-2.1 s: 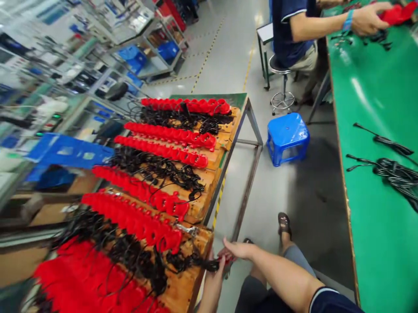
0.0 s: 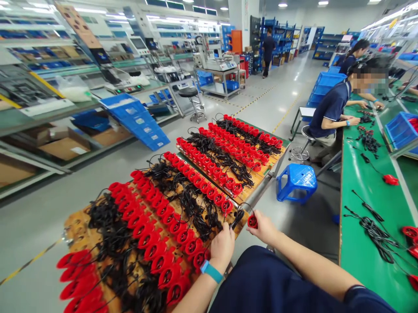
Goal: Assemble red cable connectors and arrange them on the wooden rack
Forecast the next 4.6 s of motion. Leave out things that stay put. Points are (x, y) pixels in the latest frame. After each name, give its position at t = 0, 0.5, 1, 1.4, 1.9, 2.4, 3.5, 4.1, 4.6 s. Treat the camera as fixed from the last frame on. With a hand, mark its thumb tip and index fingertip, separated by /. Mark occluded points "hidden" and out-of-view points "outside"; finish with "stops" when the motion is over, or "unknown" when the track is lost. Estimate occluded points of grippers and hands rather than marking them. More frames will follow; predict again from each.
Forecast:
red connector with black cable: (252, 222) (232, 210) (236, 212) (236, 213) (236, 214) (235, 215) (233, 217) (237, 215) (233, 214)
left hand: (230, 229)/(229, 228) (224, 234)/(224, 230) (228, 231)/(227, 227) (231, 240)/(227, 231) (234, 246)/(230, 240) (240, 256)/(235, 258) (228, 209)/(231, 210) (230, 214)/(231, 213) (228, 211)/(229, 207)
right hand: (249, 229)/(252, 219) (232, 219)/(237, 210) (235, 218)/(237, 211) (234, 221)/(236, 208) (236, 222)/(237, 207) (290, 260)/(288, 257) (235, 225)/(231, 214) (234, 220)/(237, 212) (230, 222)/(236, 212)

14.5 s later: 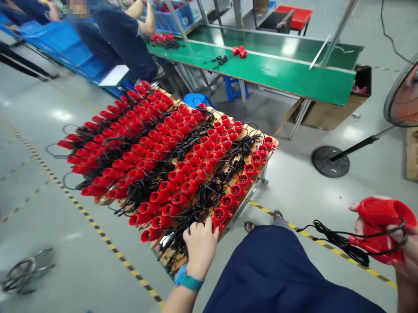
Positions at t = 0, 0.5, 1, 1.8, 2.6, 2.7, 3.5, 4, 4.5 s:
red connector with black cable: hidden hidden hidden outside outside outside (180, 265) (189, 259) (183, 263)
red connector with black cable: hidden hidden hidden outside outside outside outside (157, 292) (165, 272)
left hand: (215, 226)/(209, 220) (185, 263)/(180, 261) (186, 257)/(184, 246) outside outside outside outside/(149, 299) (147, 292)/(171, 277) (156, 273)/(173, 258)

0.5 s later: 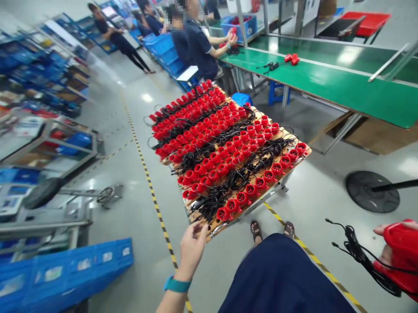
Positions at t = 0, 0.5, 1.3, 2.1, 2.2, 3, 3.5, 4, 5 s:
red connector with black cable: hidden outside (89, 300) (116, 267) (110, 249) (204, 226) (211, 225) (206, 226) (184, 237)
red connector with black cable: hidden outside outside (142, 278) (141, 278) (167, 247) (185, 238) (192, 227) (158, 255)
left hand: (209, 225)/(204, 223) (207, 223)/(207, 215) (91, 284)/(162, 238) (129, 280)/(160, 267) (126, 282)/(160, 266) (163, 245)/(179, 240) (180, 234)/(195, 233) (187, 224)/(199, 220) (153, 252)/(171, 249)

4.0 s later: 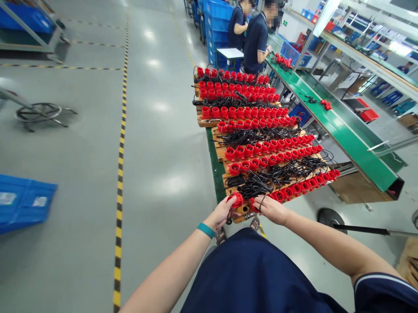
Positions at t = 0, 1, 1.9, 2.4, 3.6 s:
red connector with black cable: (255, 204) (266, 206) stops
red connector with black cable: (236, 201) (224, 214) (253, 211) (245, 216) (243, 208)
left hand: (238, 196)/(239, 197) (229, 209)/(230, 214) (241, 207)/(235, 196) (229, 201)/(230, 191) (243, 184)/(245, 180)
right hand: (256, 212)/(251, 207) (268, 222)/(262, 211) (248, 215)/(255, 206) (241, 222)/(247, 212) (239, 214)/(245, 207)

